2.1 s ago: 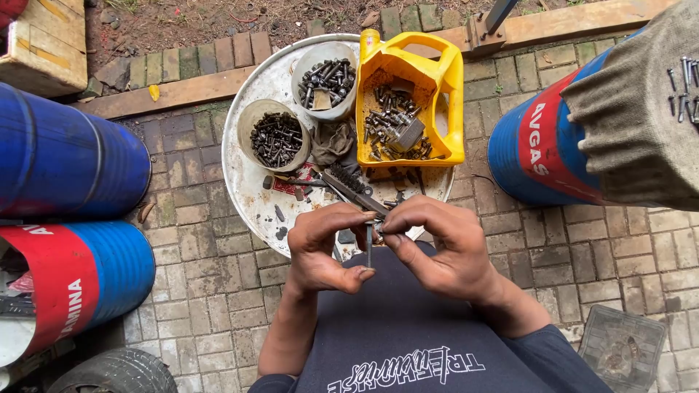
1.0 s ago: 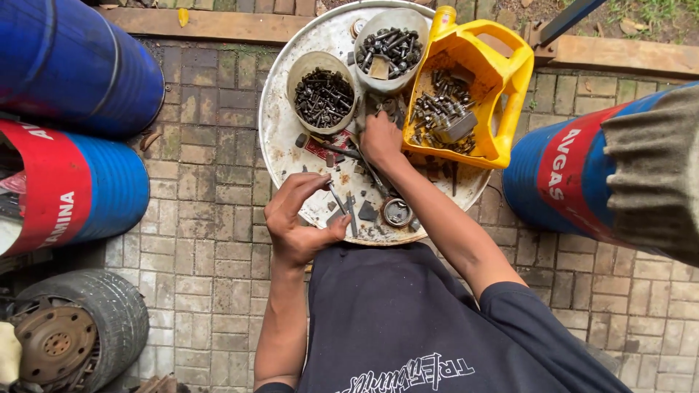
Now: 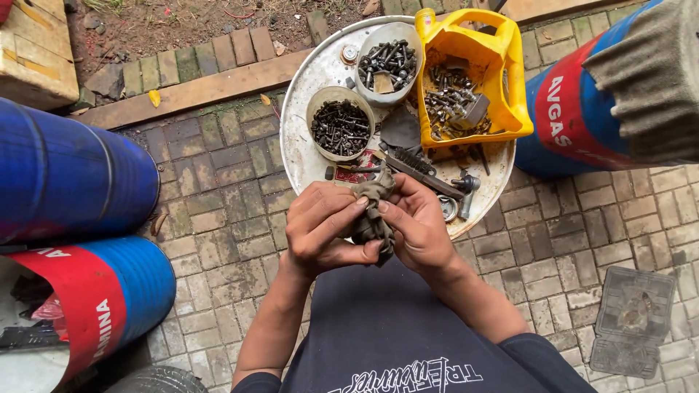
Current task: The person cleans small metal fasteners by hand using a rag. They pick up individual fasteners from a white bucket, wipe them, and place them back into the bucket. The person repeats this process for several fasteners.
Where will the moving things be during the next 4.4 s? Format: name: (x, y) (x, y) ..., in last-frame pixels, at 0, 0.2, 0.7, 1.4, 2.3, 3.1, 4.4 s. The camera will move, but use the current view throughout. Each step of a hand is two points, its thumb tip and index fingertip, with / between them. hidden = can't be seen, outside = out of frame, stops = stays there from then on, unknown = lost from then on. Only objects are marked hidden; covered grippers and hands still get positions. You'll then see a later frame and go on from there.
small steel bolt: hidden hidden (348, 207) (307, 190) (378, 215) (500, 240) (490, 213)
dirty gray-brown rag: (375, 213) (349, 224) (355, 176) (369, 183) (389, 189) stops
small dark scrap of sandpaper: hidden hidden hidden hidden hidden (515, 234) (504, 208)
left hand: (385, 230)/(369, 204) (366, 241)/(352, 211) (351, 220)/(350, 199) (301, 188)/(309, 187) (378, 215)/(385, 214) (493, 241)/(502, 239) (479, 216)/(484, 218)
right hand: (378, 200)/(375, 189) (372, 222)/(363, 195) (357, 220)/(376, 196) (362, 211)/(362, 190) (402, 209)/(400, 201) (519, 241)/(520, 234) (509, 212)/(508, 216)

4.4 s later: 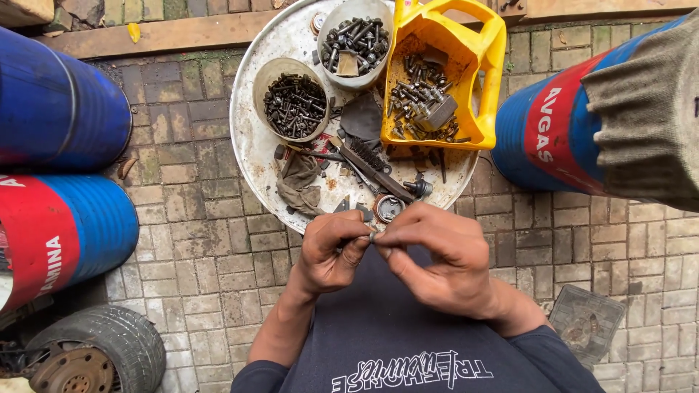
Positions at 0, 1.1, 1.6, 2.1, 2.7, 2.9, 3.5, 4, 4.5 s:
small steel bolt: (370, 237) (378, 246) (380, 245) (383, 241) (370, 244) (369, 238) (375, 222) (366, 212) (364, 220)
small dark scrap of sandpaper: (377, 237) (384, 243) (390, 238) (391, 236) (395, 237) (391, 232) (387, 218) (377, 208) (379, 208)
left hand: (364, 237)/(374, 239) (375, 248)/(377, 246) (385, 247)/(385, 239) (384, 242)/(385, 240) (374, 248)/(375, 234) (367, 240)/(373, 229) (377, 223)/(379, 213) (369, 212)/(369, 204) (369, 220)/(371, 213)
right hand: (382, 242)/(378, 247) (391, 245)/(387, 250) (394, 234)/(388, 237) (387, 249)/(387, 232) (390, 253)/(394, 230) (396, 240)/(390, 229) (390, 225)/(392, 218) (382, 212)/(381, 203) (385, 211)/(384, 202)

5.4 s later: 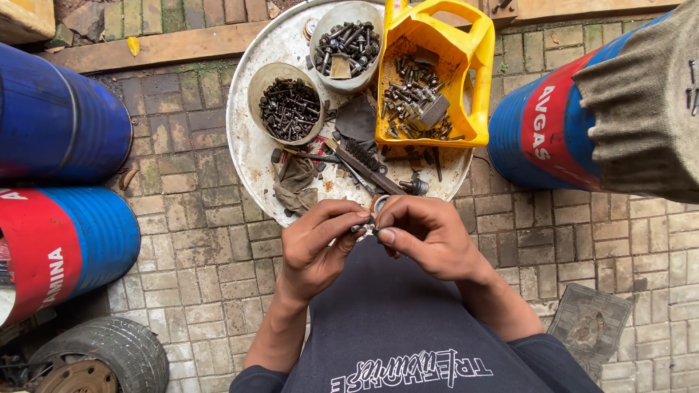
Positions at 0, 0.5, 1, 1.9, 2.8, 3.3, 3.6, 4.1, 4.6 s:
right hand: (378, 230)/(379, 240) (376, 220)/(378, 226) (378, 214)/(379, 219) (370, 210)/(378, 230) (378, 205)/(381, 227) (373, 213)/(381, 234) (378, 206)/(383, 228) (374, 217)/(379, 236) (377, 210)/(383, 229)

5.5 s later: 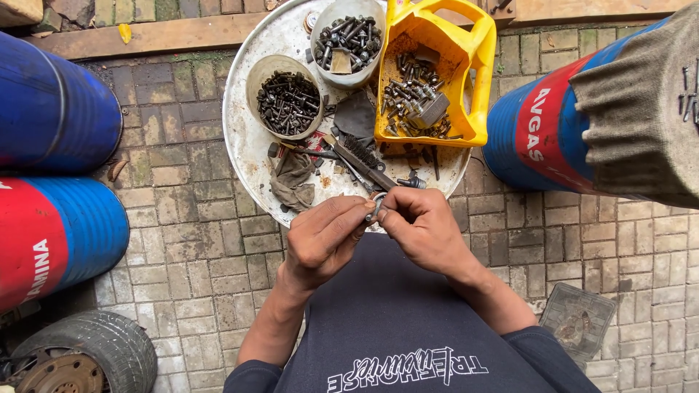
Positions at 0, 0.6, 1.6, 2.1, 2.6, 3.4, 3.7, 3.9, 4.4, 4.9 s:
small steel bolt: (369, 217) (371, 216) (369, 207) (370, 207) (368, 204) stops
left hand: (370, 217)/(377, 210) (367, 216)/(381, 204) (358, 206)/(373, 195) (367, 204)/(379, 194) stops
right hand: (379, 210)/(383, 227) (379, 214)/(386, 227) (379, 201)/(385, 189) (379, 197)/(393, 197) (394, 180)/(405, 178) (378, 203)/(376, 199) (377, 202)/(376, 190) (378, 197)/(377, 189) (377, 196)/(379, 196) (383, 190)/(389, 190)

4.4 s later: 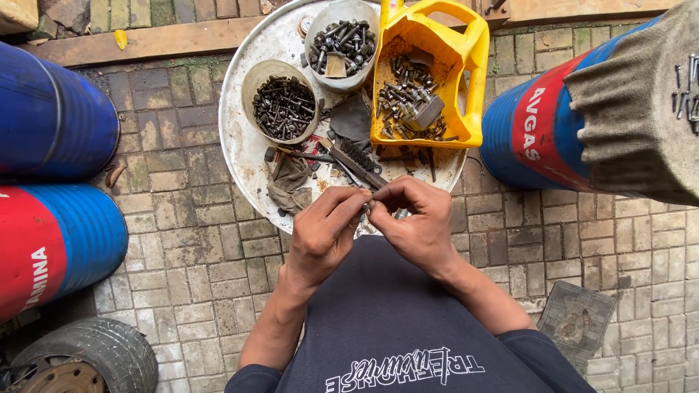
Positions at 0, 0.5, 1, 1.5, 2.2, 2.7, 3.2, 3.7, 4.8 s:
small steel bolt: (366, 206) (364, 203) (346, 171) (330, 186) stops
small dark scrap of sandpaper: (373, 197) (375, 195) (351, 173) hidden hidden hidden hidden hidden hidden
left hand: (364, 206)/(374, 198) (361, 205)/(371, 197) (344, 169)/(346, 165) (328, 184)/(327, 182) stops
right hand: (372, 198)/(374, 199) (377, 192)/(383, 192) (354, 180)/(351, 172) (341, 186)/(339, 182) (334, 187)/(333, 184) stops

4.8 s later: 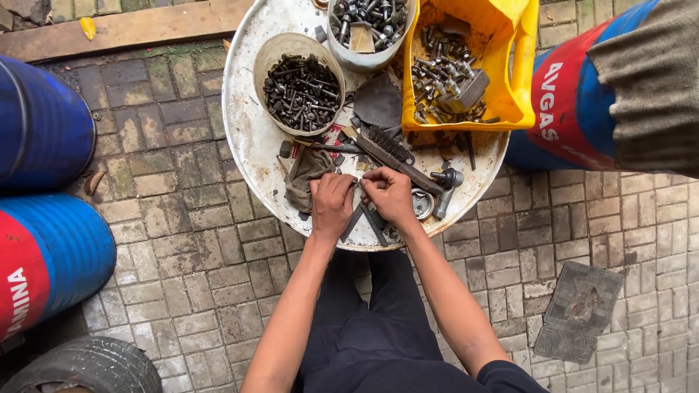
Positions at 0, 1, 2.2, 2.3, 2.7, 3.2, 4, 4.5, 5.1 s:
small steel bolt: (356, 183) (357, 182) (414, 249) (418, 266) (403, 318) (376, 300) (374, 263) (363, 252) (369, 245)
small dark scrap of sandpaper: hidden hidden (425, 244) (430, 256) (413, 305) (403, 289) (385, 259) (376, 258) (383, 238)
left hand: (354, 183)/(356, 181) (353, 184)/(355, 182) (418, 256)/(425, 247) (426, 272)/(434, 265) (412, 317)/(416, 314) (381, 298)/(385, 302) (365, 261)/(381, 256) (373, 267)/(372, 239) (369, 242)/(376, 236)
right hand: (365, 182)/(361, 178) (365, 181)/(361, 177) (437, 245)/(426, 234) (443, 262)/(432, 251) (419, 309)/(417, 305) (390, 290)/(392, 292) (390, 267)/(388, 258) (374, 265)/(377, 258) (386, 236)/(389, 237)

